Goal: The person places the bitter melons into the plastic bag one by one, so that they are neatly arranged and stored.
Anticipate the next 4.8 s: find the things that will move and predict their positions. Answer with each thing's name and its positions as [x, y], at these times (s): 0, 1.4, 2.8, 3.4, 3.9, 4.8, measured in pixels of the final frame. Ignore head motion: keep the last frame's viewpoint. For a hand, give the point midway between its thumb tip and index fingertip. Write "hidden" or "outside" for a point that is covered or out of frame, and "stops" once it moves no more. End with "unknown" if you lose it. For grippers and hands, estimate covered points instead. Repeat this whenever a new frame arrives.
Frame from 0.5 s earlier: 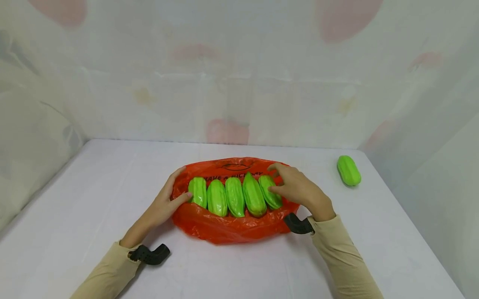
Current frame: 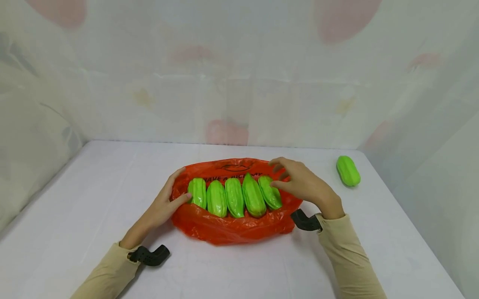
green bitter melon: [348, 170] [348, 170] [348, 170] [344, 171] [343, 168] [333, 161]
right hand: [265, 175] [302, 154] [332, 158] [336, 166] [336, 168] [326, 161]

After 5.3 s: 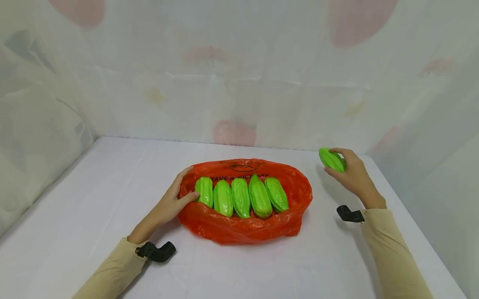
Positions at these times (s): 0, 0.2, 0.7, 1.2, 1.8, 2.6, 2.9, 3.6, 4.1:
green bitter melon: [333, 160] [330, 159] [315, 158] [305, 161] [288, 170] [263, 190] [258, 197] [251, 211] [253, 215]
right hand: [325, 160] [322, 158] [306, 158] [297, 162] [278, 174] [255, 193] [249, 201] [244, 213] [247, 219]

